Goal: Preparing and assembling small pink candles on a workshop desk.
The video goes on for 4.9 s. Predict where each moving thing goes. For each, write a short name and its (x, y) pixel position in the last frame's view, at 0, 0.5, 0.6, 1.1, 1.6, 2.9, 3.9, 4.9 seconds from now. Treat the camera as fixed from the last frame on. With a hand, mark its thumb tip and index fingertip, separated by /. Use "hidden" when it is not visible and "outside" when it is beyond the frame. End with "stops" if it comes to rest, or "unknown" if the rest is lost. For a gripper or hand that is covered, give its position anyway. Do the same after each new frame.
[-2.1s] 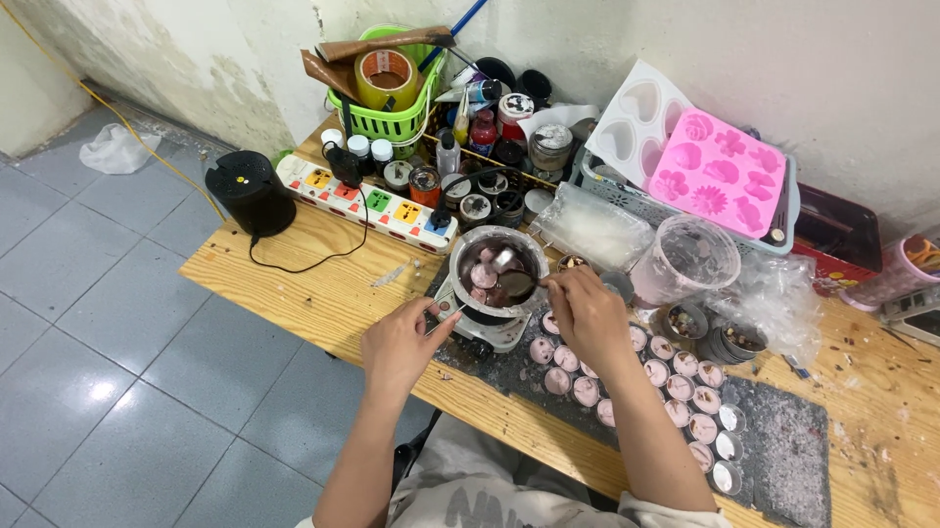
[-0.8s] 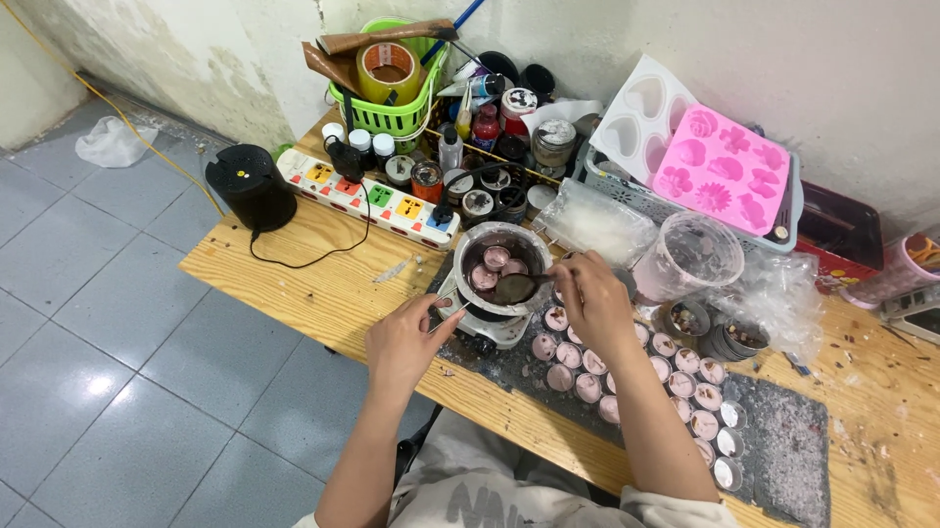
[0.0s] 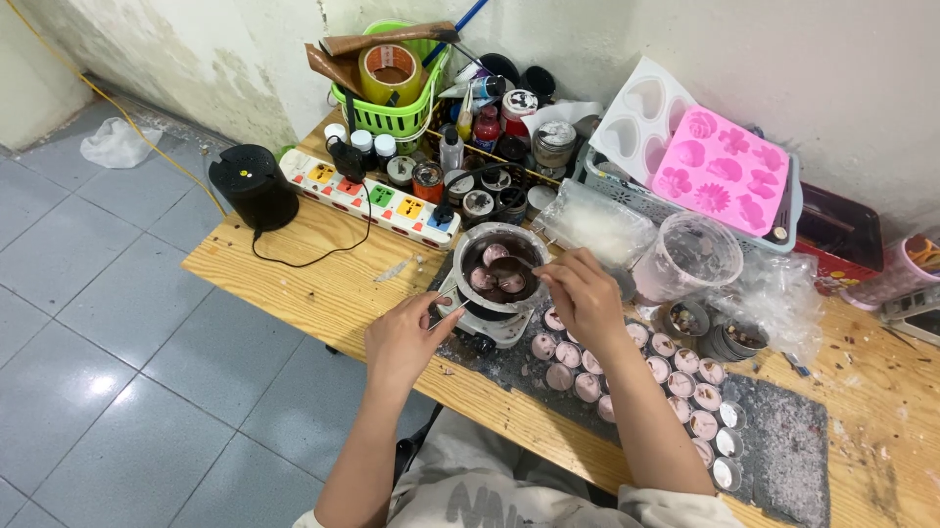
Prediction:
metal spoon: (521, 270) (526, 272) (531, 269) (530, 272) (538, 267) (541, 267) hidden hidden
right hand: (544, 272)/(543, 270) (532, 284)/(530, 273) (540, 280)/(541, 271) (543, 282)/(544, 275) (555, 277)/(555, 273) (649, 328)/(661, 328) (518, 263)/(535, 254) (512, 258)/(514, 256)

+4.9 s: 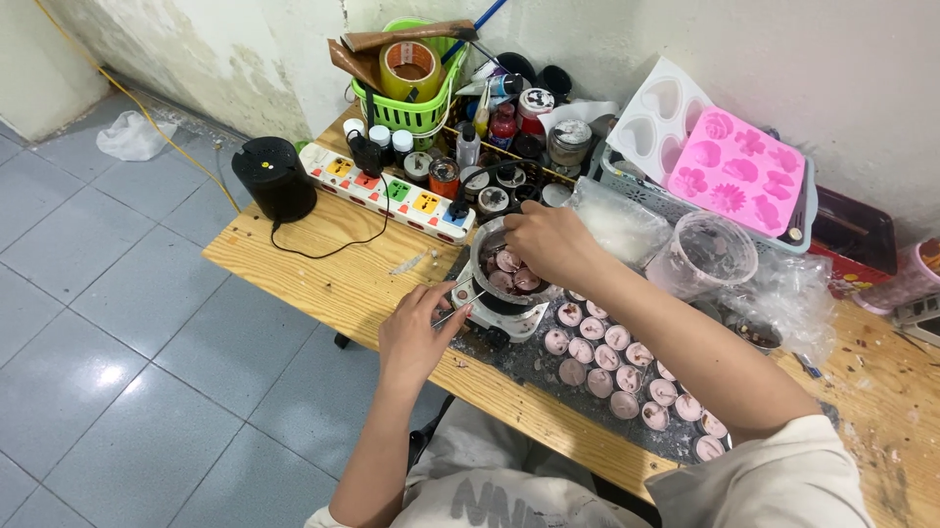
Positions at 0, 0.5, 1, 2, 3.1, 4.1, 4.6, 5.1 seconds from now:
right hand: (523, 253)/(524, 251) (526, 261)/(525, 254) (565, 235)/(566, 237) (542, 290)/(552, 279) (541, 279)/(561, 273) (543, 266)/(553, 266) (550, 270)/(562, 264) (562, 257)/(571, 261)

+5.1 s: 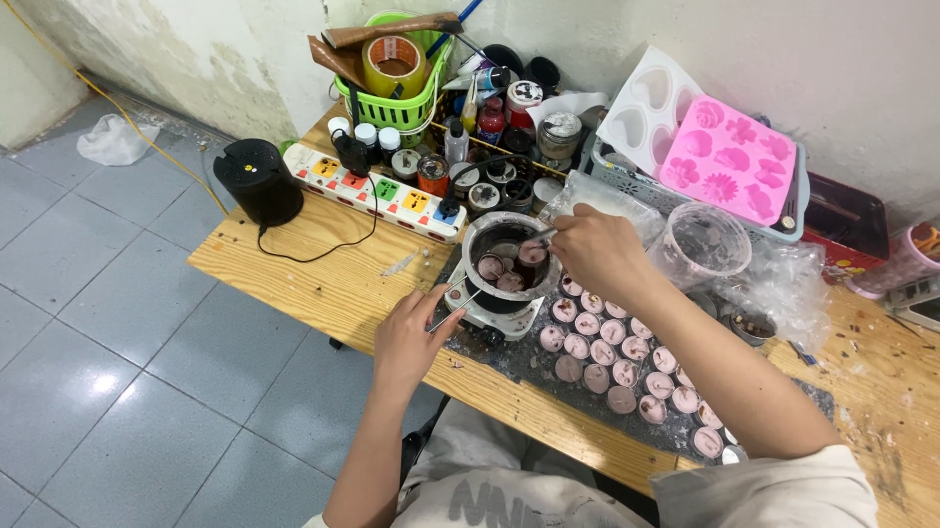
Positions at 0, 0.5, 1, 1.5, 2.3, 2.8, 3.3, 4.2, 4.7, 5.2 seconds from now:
metal tweezers: (546, 235) (551, 228) hidden hidden hidden (563, 279) (591, 317) (596, 324) (734, 357) (772, 384)
aluminium tealight cup: hidden hidden hidden (529, 267) (529, 267) (529, 273) (571, 291) (579, 294) (697, 336) (746, 390)
left hand: (462, 314)/(443, 287) (463, 316)/(446, 286) (462, 315)/(445, 285) (463, 315)/(447, 285) (463, 317)/(447, 286) (463, 315)/(446, 286) (464, 316)/(447, 286) (435, 289)/(438, 280) (424, 291)/(432, 286) (424, 292)/(430, 286)
right hand: (554, 253)/(564, 256) (558, 249)/(566, 253) (514, 266)/(528, 262) (538, 254)/(554, 259) (560, 261)/(563, 260) (568, 295)/(577, 294) (581, 306)/(584, 302) (583, 313)/(587, 306) (745, 374)/(747, 367) (791, 393)/(794, 397)

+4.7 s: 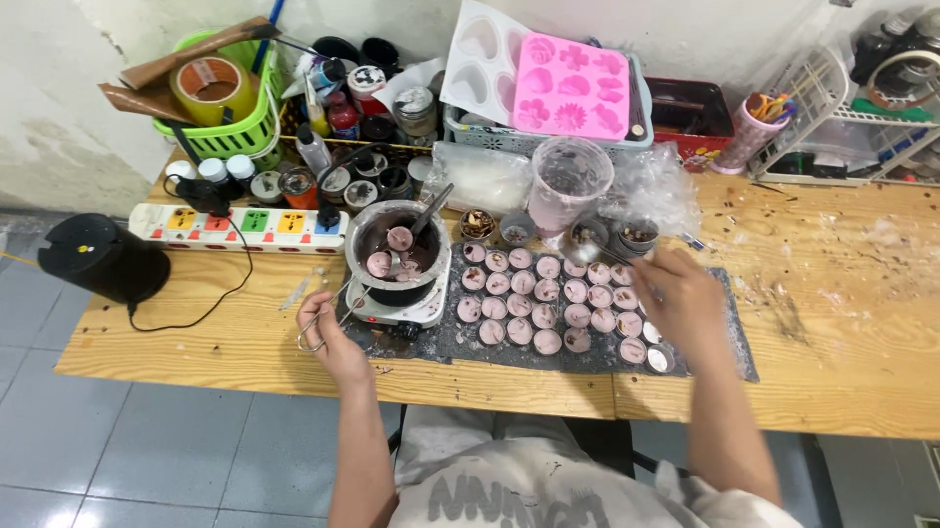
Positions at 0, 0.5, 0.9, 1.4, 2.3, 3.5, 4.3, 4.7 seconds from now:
metal tweezers: (620, 260) (671, 269) (610, 244) (541, 243) (429, 242) (461, 263) (544, 253) (633, 331)
aluminium tealight cup: (586, 252) (653, 282) (649, 281) stops
aluminium tealight cup: hidden hidden hidden hidden (403, 246) (425, 256) (504, 250) (611, 344)
right hand: (633, 271)/(634, 265) (687, 270)/(691, 273) (600, 250)/(604, 237) (412, 251)/(427, 243) (464, 264)/(450, 251) (475, 267)/(474, 258) (560, 261)/(555, 251) (639, 330)/(654, 335)

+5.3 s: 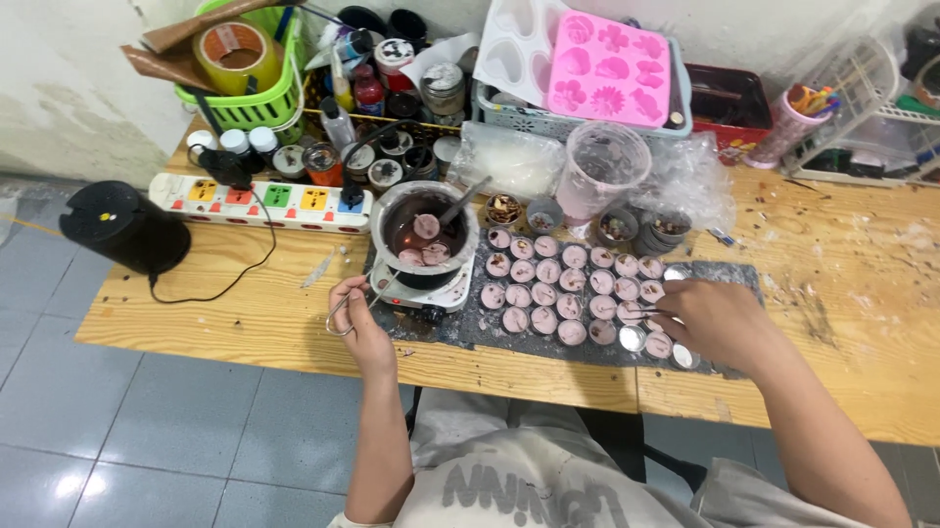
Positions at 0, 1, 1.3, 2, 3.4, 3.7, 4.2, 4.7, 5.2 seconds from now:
metal tweezers: (648, 312) (437, 229) (441, 213) (445, 223) (489, 247) (490, 243) (493, 233) (552, 230) (693, 271)
aluminium tealight cup: hidden (423, 251) (430, 248) (434, 250) (452, 242) (451, 238) (452, 235) (513, 226) (658, 275)
left hand: (353, 293)/(364, 283) (354, 293)/(362, 285) (357, 292)/(366, 283) (356, 293)/(363, 285) (351, 291)/(358, 281) (354, 291)/(362, 281) (357, 292)/(363, 282) (357, 291)/(365, 284) (376, 295)/(360, 282)
right hand: (659, 321)/(664, 314) (444, 241)/(449, 238) (455, 224)/(461, 222) (456, 237)/(477, 225) (501, 254)/(500, 247) (501, 253)/(502, 243) (508, 244)/(508, 235) (562, 237)/(565, 231) (703, 283)/(714, 281)

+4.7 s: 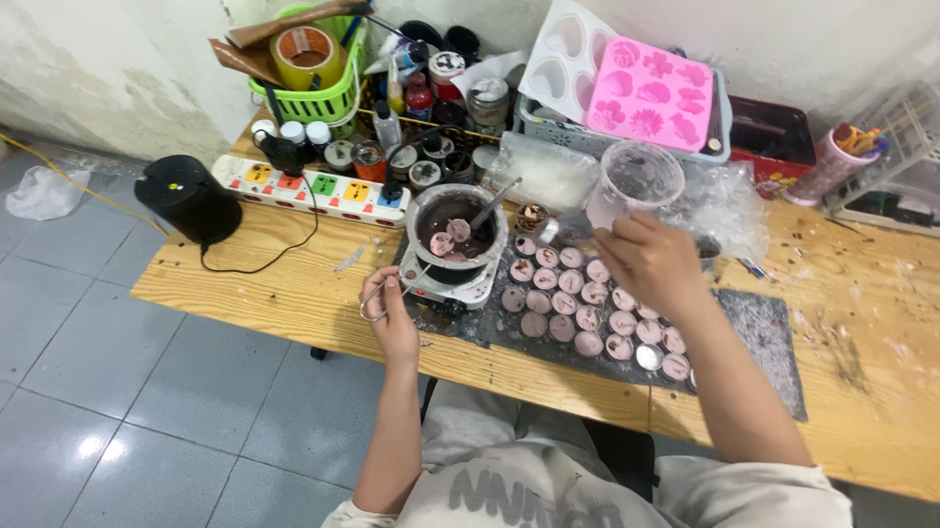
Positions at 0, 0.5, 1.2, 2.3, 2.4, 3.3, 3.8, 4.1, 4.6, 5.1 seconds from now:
metal tweezers: (587, 238) (727, 293) (760, 318) (800, 355) (797, 353) (715, 362) (718, 363) (720, 365) (729, 357) (636, 284)
aluminium tealight cup: (549, 230) (691, 294) (722, 308) (772, 348) (769, 348) (695, 371) stops
pink tealight candle: (676, 367) (676, 367) (676, 367) (678, 372) (673, 370) (558, 310) hidden hidden hidden hidden
left hand: (392, 279)/(400, 274) (410, 284)/(396, 271) (390, 293)/(385, 280) (695, 386)/(699, 373) (694, 380)/(695, 370) (579, 322)/(576, 313) (534, 322)/(532, 315) (521, 324)/(521, 321) (527, 318)/(528, 314) (446, 280)/(417, 251)
right hand: (596, 246)/(600, 240) (737, 305)/(748, 305) (775, 329)/(781, 325) (811, 363)/(819, 367) (808, 363)/(816, 367) (738, 374)/(735, 380) (740, 365)/(746, 370) (726, 371)/(747, 376) (733, 366)/(747, 366) (648, 299)/(655, 287)

